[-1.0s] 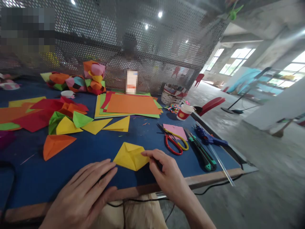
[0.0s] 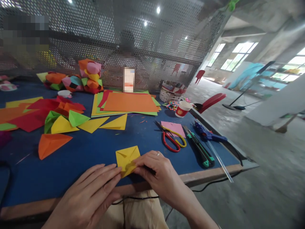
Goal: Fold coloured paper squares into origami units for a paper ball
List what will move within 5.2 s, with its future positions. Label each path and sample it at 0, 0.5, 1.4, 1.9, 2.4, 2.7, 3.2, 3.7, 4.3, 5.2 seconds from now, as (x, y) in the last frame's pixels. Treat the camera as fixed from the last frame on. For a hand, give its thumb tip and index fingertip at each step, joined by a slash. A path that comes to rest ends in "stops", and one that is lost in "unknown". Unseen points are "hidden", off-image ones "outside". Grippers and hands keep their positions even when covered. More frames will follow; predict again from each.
yellow folded origami unit: (128, 160) (128, 161) (130, 160) (130, 161) (130, 161) (130, 161) (130, 160) (128, 165) (122, 138) (115, 124)
right hand: (133, 169)/(132, 171) (134, 163)/(136, 168) (133, 167)/(136, 154) (144, 164)/(140, 152) (128, 171)/(135, 151) (135, 169)/(137, 152) (143, 166)/(139, 153) (141, 166)/(137, 150) (124, 142)/(123, 142) (115, 127)/(117, 125)

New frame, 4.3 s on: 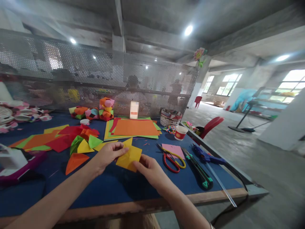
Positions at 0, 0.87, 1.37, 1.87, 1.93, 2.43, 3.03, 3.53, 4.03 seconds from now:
yellow folded origami unit: (129, 157) (124, 146) (123, 144) (120, 151) (120, 151) (118, 150) (122, 143) (125, 140) (127, 141)
left hand: (130, 149)/(129, 149) (120, 140)/(120, 138) (120, 138)/(119, 136) (124, 139)/(124, 136) (124, 139)/(123, 137) (121, 137)/(121, 136) (122, 140)/(122, 140) (123, 141)/(123, 140) (123, 137)/(121, 133)
right hand: (132, 160)/(130, 161) (124, 148)/(125, 147) (124, 147)/(125, 144) (122, 150)/(122, 146) (121, 152)/(122, 148) (120, 153)/(121, 148) (125, 144)/(126, 140) (126, 143)/(127, 141) (127, 141)/(128, 140)

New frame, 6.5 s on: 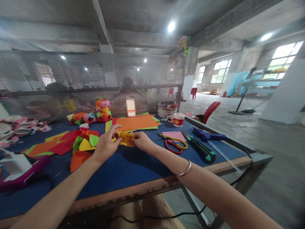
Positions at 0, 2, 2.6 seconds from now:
left hand: (124, 135)/(122, 129) (125, 140)/(126, 140) (125, 138)/(126, 137)

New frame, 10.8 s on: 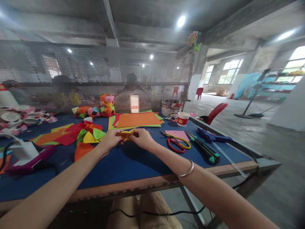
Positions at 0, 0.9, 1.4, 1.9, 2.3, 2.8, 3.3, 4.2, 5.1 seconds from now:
yellow folded origami unit: (126, 135) (127, 135) (126, 135) (126, 134) (128, 134) (129, 134) (126, 135) (103, 135) hidden
yellow folded paper triangle: hidden hidden hidden hidden hidden hidden (103, 138) hidden (111, 138)
right hand: (126, 136)/(128, 133) (125, 138)/(127, 135) (125, 138)/(127, 135) (127, 136)/(129, 133) (129, 135)/(131, 131) (129, 135)/(131, 132) (125, 141)/(127, 137) (102, 131)/(104, 129) (127, 140)/(127, 135)

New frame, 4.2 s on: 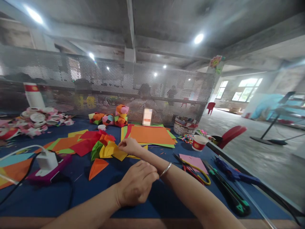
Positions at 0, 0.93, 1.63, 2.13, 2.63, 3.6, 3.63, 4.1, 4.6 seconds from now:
yellow folded origami unit: (119, 153) hidden hidden (115, 147) stops
yellow folded paper triangle: hidden (124, 153) (134, 148) (150, 159) (155, 163) (153, 188) (154, 189) (156, 190) (157, 190)
left hand: (151, 180)/(160, 181) (126, 151)/(125, 146) (136, 143)/(134, 142) (146, 156)/(145, 158) (156, 155)/(154, 161) (142, 184)/(147, 180) (142, 183)/(147, 181) (145, 205)/(148, 194) (141, 200)/(156, 200)
right hand: (117, 146)/(119, 142) (140, 159)/(140, 153) (145, 158)/(146, 156) (154, 159)/(156, 167) (149, 168)/(163, 172) (171, 197)/(156, 186) (170, 196)/(156, 185) (163, 193)/(154, 193) (165, 198)/(156, 199)

